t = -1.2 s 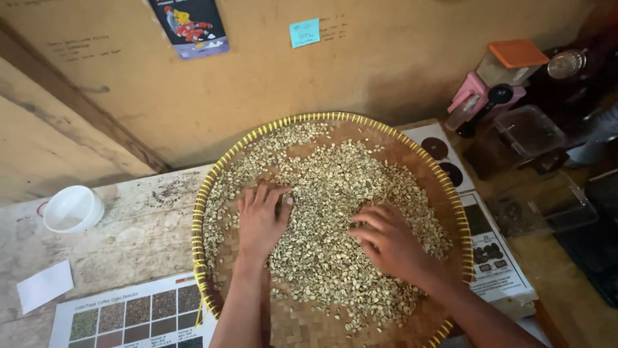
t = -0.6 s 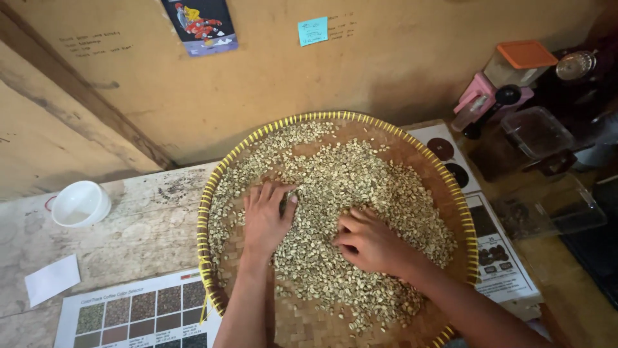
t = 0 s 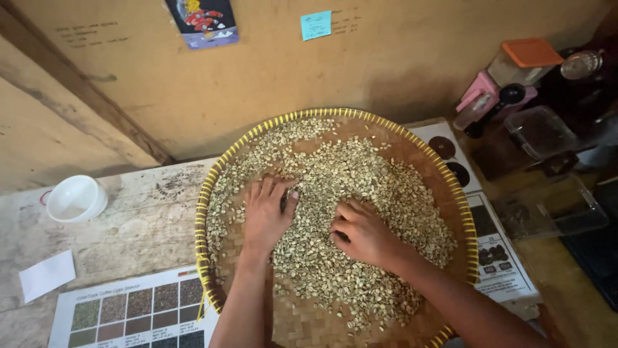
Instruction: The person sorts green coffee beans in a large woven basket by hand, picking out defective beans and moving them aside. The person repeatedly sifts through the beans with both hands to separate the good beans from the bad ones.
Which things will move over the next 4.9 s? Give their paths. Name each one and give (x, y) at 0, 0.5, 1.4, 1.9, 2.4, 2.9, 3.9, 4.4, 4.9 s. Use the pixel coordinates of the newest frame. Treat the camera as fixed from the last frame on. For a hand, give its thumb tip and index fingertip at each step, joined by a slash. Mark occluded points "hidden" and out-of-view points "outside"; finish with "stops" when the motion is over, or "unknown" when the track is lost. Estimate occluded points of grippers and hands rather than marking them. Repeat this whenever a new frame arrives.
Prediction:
pile of green coffee beans: (338, 213) (337, 211) (340, 220) (340, 220) (343, 216) (346, 207) (350, 200) (353, 203) (358, 197)
left hand: (295, 194)/(295, 183) (295, 196)/(296, 184) (298, 196)/(296, 188) (299, 199)/(299, 188) (296, 198)/(296, 190) (289, 190)/(290, 180) (244, 187)/(241, 175) (228, 187)/(229, 173) (221, 191)/(222, 177)
right hand: (334, 234)/(337, 234) (332, 241)/(335, 238) (421, 219)/(419, 216) (579, 213)/(572, 206) (372, 305)/(354, 292) (321, 301)/(311, 296) (267, 260)/(246, 238) (252, 307)/(252, 289) (230, 210)/(236, 183)

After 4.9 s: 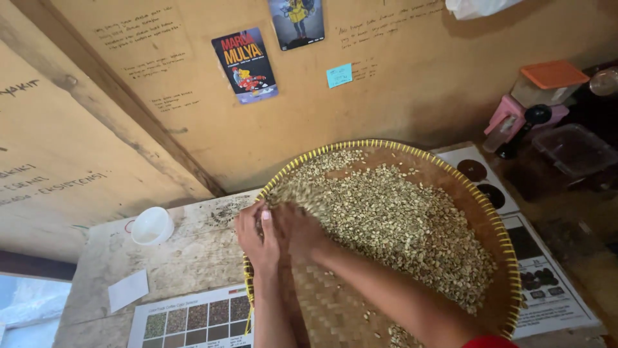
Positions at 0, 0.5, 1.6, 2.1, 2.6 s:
pile of green coffee beans: (391, 220) (385, 220) (373, 231) (371, 224) (374, 231)
left hand: (264, 213)/(265, 202) (264, 212)/(265, 200) (287, 211)/(286, 200) (407, 262)/(405, 242) (352, 233)/(355, 218)
right hand: (271, 233)/(276, 209) (300, 251)/(278, 249) (358, 209)/(360, 195) (410, 232)/(403, 219) (417, 253)/(411, 238)

